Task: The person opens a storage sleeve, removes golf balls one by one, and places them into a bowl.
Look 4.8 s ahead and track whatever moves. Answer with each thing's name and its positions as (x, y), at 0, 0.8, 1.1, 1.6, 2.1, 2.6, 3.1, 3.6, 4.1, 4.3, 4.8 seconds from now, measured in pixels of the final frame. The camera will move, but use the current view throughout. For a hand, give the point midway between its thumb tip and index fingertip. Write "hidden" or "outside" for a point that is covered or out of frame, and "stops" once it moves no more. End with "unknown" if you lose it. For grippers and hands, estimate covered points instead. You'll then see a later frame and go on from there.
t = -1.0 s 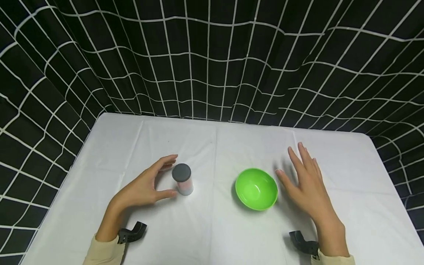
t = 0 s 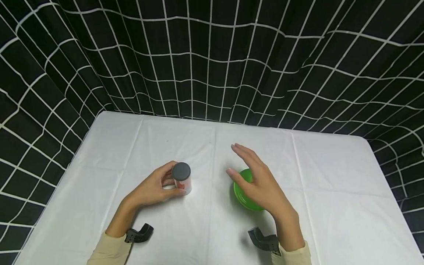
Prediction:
clear plastic tube: (184, 183) (186, 174) (184, 176) (184, 177) (183, 177) (182, 174) (182, 175) (182, 175) (179, 176) (175, 174) (171, 172)
dark gray round cap: (181, 171) (204, 171) (205, 174) (205, 179) (203, 180) (203, 175) (203, 177) (203, 175) (206, 177) (210, 168) (211, 169)
orange golf ball: hidden (194, 173) (195, 175) (195, 178) (193, 178) (193, 174) (192, 176) (192, 175) (193, 177) (189, 173) (184, 170)
orange golf ball: hidden (185, 175) (182, 176) (181, 177) (180, 177) (179, 173) (178, 175) (178, 175) (177, 176) (173, 174) (168, 171)
blue golf ball: hidden (176, 178) (172, 177) hidden hidden hidden hidden hidden hidden (160, 176) (156, 175)
left hand: (198, 178) (204, 174) (200, 174) (199, 174) (197, 173) (196, 170) (195, 171) (196, 171) (195, 173) (191, 171) (187, 169)
right hand: (238, 157) (217, 166) (213, 173) (212, 177) (210, 177) (210, 173) (210, 175) (210, 172) (213, 174) (216, 167) (217, 166)

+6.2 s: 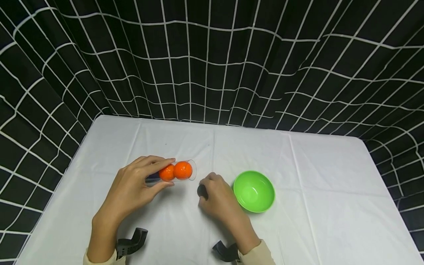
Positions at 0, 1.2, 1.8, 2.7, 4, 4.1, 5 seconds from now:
orange golf ball: (183, 170) (185, 170) (185, 172) (185, 172) (216, 168) (220, 170) (243, 177)
blue golf ball: (154, 176) (152, 163) (154, 164) (153, 163) (155, 176) stops
right hand: (214, 188) (213, 167) (208, 169) (208, 169) (225, 166) (229, 168) (248, 173)

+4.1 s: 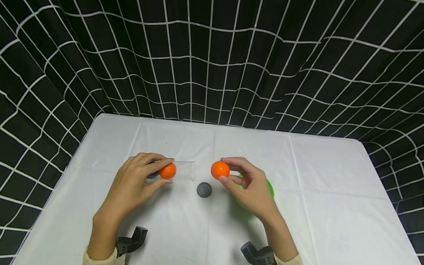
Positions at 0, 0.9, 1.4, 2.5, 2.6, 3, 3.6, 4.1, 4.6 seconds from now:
clear plastic tube: (170, 171) (171, 171) (171, 172) (175, 174) (175, 174) (175, 174) (178, 176) (179, 176) (181, 177)
orange golf ball: (220, 170) (243, 176) (251, 180) (252, 185) (248, 187) (244, 189) stops
orange golf ball: (168, 171) (168, 171) (168, 172) (173, 174) (173, 174) (172, 173) (175, 176) stops
blue golf ball: (155, 174) (156, 175) (155, 176) (159, 177) (159, 177) (159, 176) (161, 175) (161, 170) (162, 169)
left hand: (185, 168) (185, 168) (185, 169) (189, 172) (189, 171) (189, 171) (191, 174) (193, 174) (195, 175)
right hand: (229, 167) (248, 174) (254, 177) (255, 181) (256, 179) (256, 176) (244, 175) (229, 176) (221, 177)

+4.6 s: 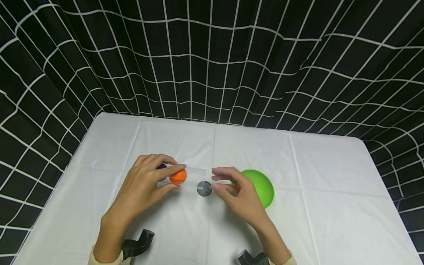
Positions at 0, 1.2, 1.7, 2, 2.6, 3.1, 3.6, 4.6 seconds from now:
orange golf ball: (178, 176) (185, 175) (202, 178) (207, 180) (210, 179) (216, 178) (226, 176) (246, 176)
blue golf ball: (162, 168) (167, 168) (179, 175) (187, 176) (192, 176) (165, 171) (165, 170) hidden
right hand: (222, 176) (220, 176) (219, 176) (220, 176) (220, 176) (225, 174) (234, 174) (251, 174)

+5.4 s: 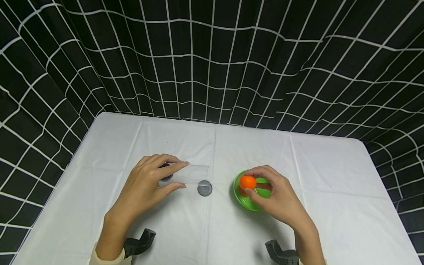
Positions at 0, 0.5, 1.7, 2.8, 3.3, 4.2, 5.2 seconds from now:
blue golf ball: (166, 171) (166, 171) (167, 172) (169, 171) (172, 172) (213, 180) (231, 176)
right hand: (252, 180) (250, 185) (253, 174) (230, 175) (223, 174) (223, 175) (239, 171)

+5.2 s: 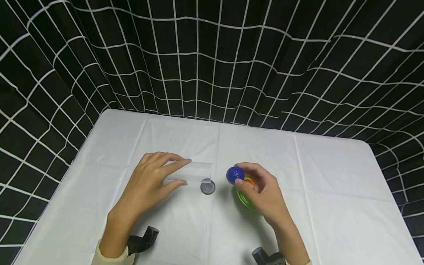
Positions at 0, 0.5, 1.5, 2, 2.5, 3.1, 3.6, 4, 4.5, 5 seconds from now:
clear plastic tube: (187, 172) (190, 174) (189, 173) (190, 172) (185, 170) (185, 170) (180, 167) (177, 168) (180, 173) (179, 174)
blue golf ball: (235, 175) (251, 174) (261, 179) (257, 184) stops
right hand: (243, 171) (256, 170) (263, 176) (269, 173) (270, 170) (273, 167) (274, 167) (272, 167) (276, 166) (281, 165)

